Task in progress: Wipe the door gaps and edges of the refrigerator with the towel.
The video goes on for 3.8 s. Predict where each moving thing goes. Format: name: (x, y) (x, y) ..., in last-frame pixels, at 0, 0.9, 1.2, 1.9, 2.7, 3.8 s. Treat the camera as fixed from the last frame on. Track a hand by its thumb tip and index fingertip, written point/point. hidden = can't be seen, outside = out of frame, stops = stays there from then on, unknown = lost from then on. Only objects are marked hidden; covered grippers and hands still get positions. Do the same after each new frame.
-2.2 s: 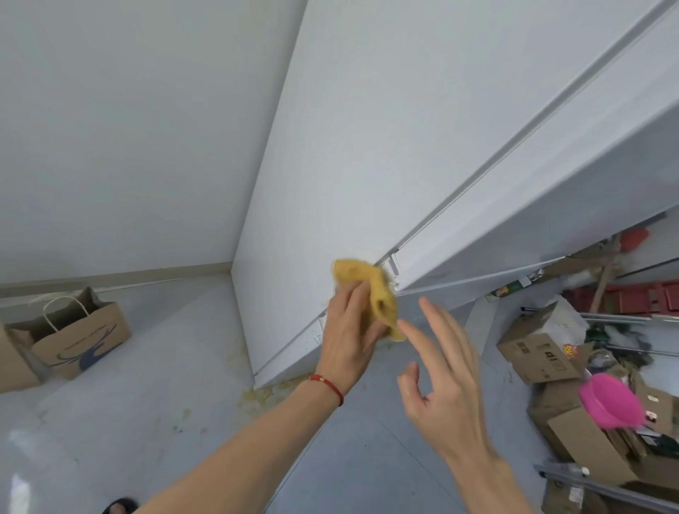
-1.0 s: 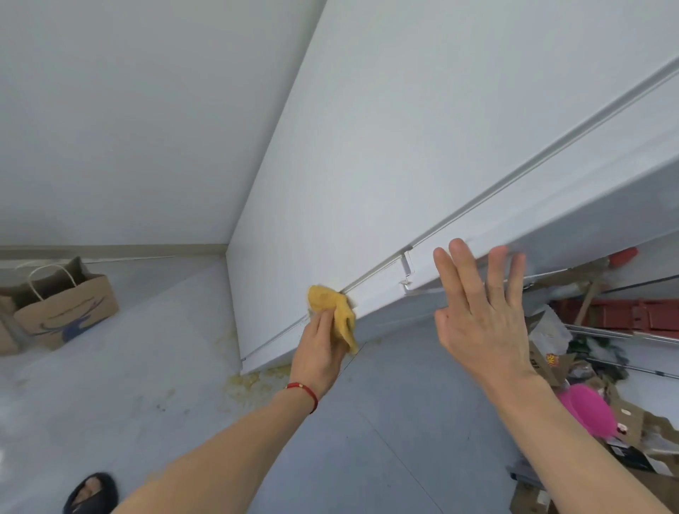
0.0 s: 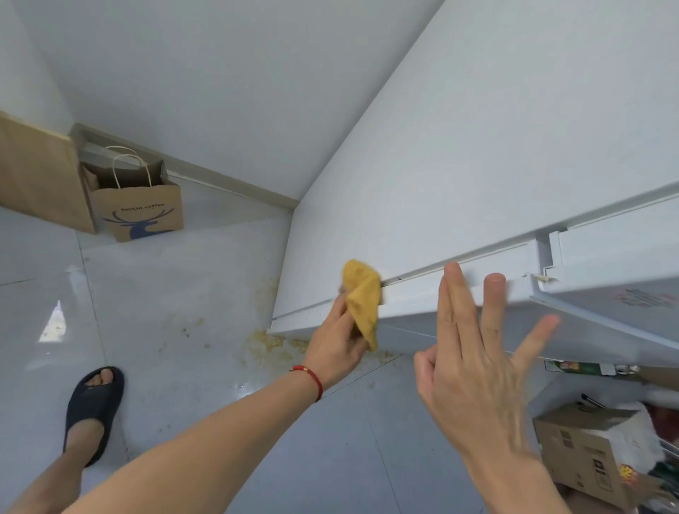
yellow towel with white trim: (362, 296) (347, 307) (349, 310) (367, 315) (357, 313) (364, 285)
left hand: (368, 333)/(376, 313) (345, 324)/(350, 313) (350, 324)/(350, 312) (380, 330)/(374, 311) (361, 323)/(363, 319) (361, 284)/(360, 297)
right hand: (459, 334)/(468, 268) (395, 328)/(394, 287) (397, 314)/(385, 292) (425, 357)/(433, 336) (344, 345)/(366, 338) (339, 341)/(356, 333)

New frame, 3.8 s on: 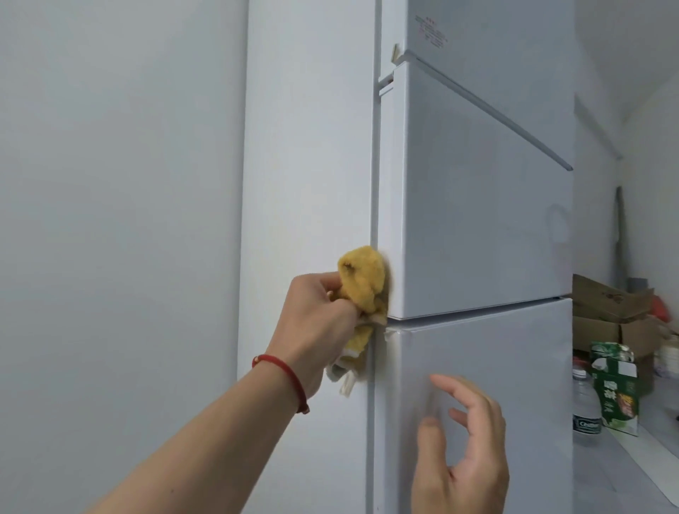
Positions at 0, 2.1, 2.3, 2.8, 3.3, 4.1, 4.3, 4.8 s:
yellow towel with white trim: (361, 300) hidden hidden (365, 330) (367, 291) (342, 482) outside (361, 331)

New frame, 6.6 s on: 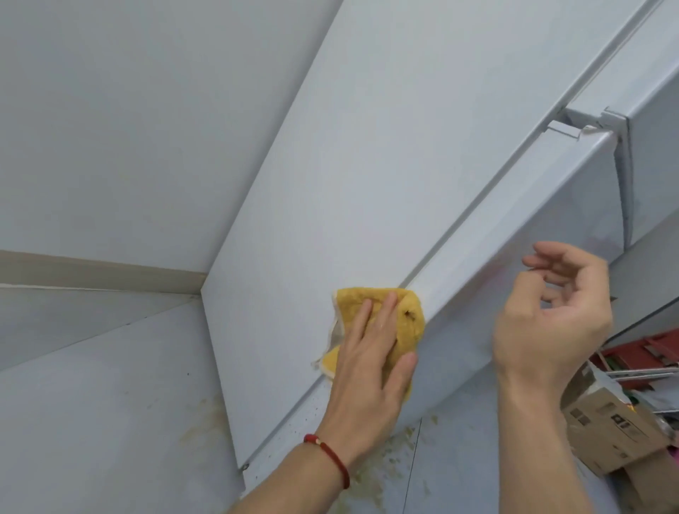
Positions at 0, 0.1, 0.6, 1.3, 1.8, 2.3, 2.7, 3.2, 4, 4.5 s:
yellow towel with white trim: (378, 331) (398, 307) (343, 374) (373, 346) (311, 423) (332, 402) (384, 350) (320, 404) (301, 435) (255, 474)
left hand: (414, 346)/(403, 293) (431, 329)/(422, 271) (370, 391)/(368, 352) (391, 378)/(387, 317) (336, 441)/(321, 399) (345, 415)/(339, 391) (406, 359)/(391, 329) (343, 414)/(335, 379) (308, 439)/(312, 437) (262, 456)/(264, 460)
right hand: (537, 278)/(543, 245) (538, 279)/(544, 246) (476, 303)/(463, 287) (467, 311)/(456, 295) (463, 308)/(456, 290) (434, 320)/(422, 305) (441, 326)/(443, 308) (396, 393)/(376, 358) (340, 476)/(320, 465) (328, 492)/(310, 468)

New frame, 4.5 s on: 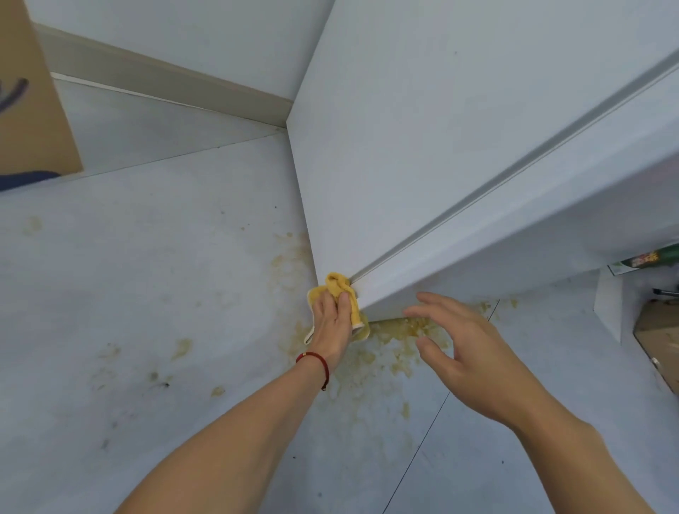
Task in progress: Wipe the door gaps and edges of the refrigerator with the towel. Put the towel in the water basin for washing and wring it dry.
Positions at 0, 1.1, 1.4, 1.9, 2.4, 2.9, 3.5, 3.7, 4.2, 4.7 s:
yellow towel with white trim: (337, 302) (350, 294) (409, 265) (379, 299) (358, 394) (471, 433) hidden hidden hidden hidden
left hand: (346, 289)/(346, 292) (354, 284)/(359, 298) (422, 262)/(424, 263) (387, 310)/(381, 274) (379, 340)/(386, 369) (475, 399)/(479, 426) unknown
right hand: (418, 336)/(400, 310) (418, 348)/(397, 325) (415, 352)/(398, 337) (445, 375)/(424, 361) (443, 370)/(438, 374) (514, 435)/(506, 420) unknown

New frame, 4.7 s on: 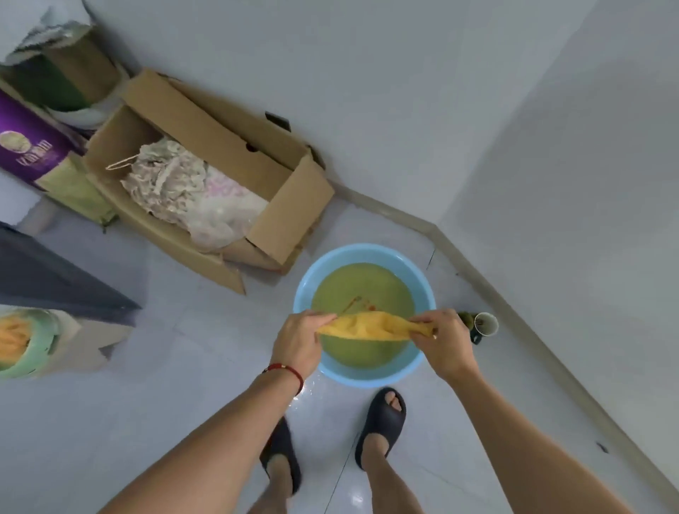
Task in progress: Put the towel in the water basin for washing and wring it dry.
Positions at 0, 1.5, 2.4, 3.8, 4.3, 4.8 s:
yellow towel with white trim: (371, 326) (358, 303) (357, 318) (359, 314) (368, 303) (369, 297)
left hand: (303, 336)/(335, 315) (357, 297)/(361, 308) (358, 306)/(355, 317) (356, 300)/(358, 319) (368, 315)/(376, 297) (376, 325)/(372, 287)
right hand: (412, 340)/(408, 328) (357, 292)/(355, 296) (368, 288)/(376, 297) (366, 289)/(362, 308) (380, 330)/(382, 284) (375, 307)/(381, 280)

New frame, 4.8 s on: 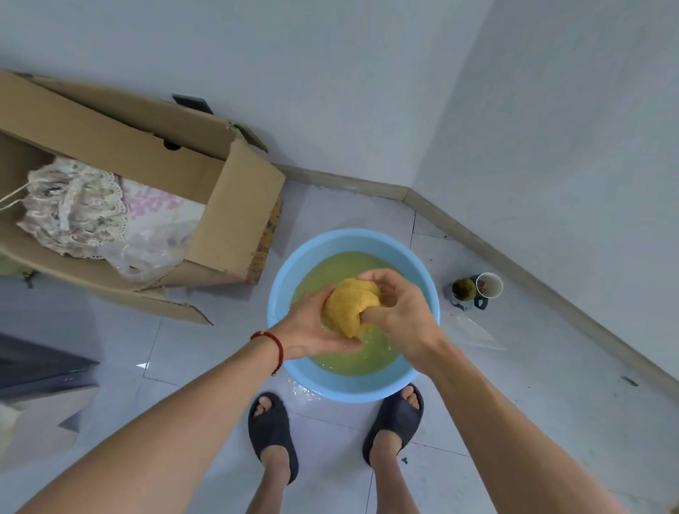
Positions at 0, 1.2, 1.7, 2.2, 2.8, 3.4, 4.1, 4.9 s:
yellow towel with white trim: (351, 306) (331, 322) (361, 320) (357, 305) (349, 317) (351, 304) (345, 287) hidden
left hand: (369, 344)/(352, 290) (352, 339)/(346, 334) (353, 293)/(356, 293) (331, 301)/(342, 302) (346, 335)/(342, 329) (348, 332)/(346, 324) (288, 289)/(326, 195) unknown
right hand: (362, 318)/(361, 280) (362, 316)/(356, 301) (379, 275)/(306, 307) (353, 324)/(355, 312) (351, 307)/(346, 292) (352, 295)/(348, 277) (358, 276)/(347, 279) unknown

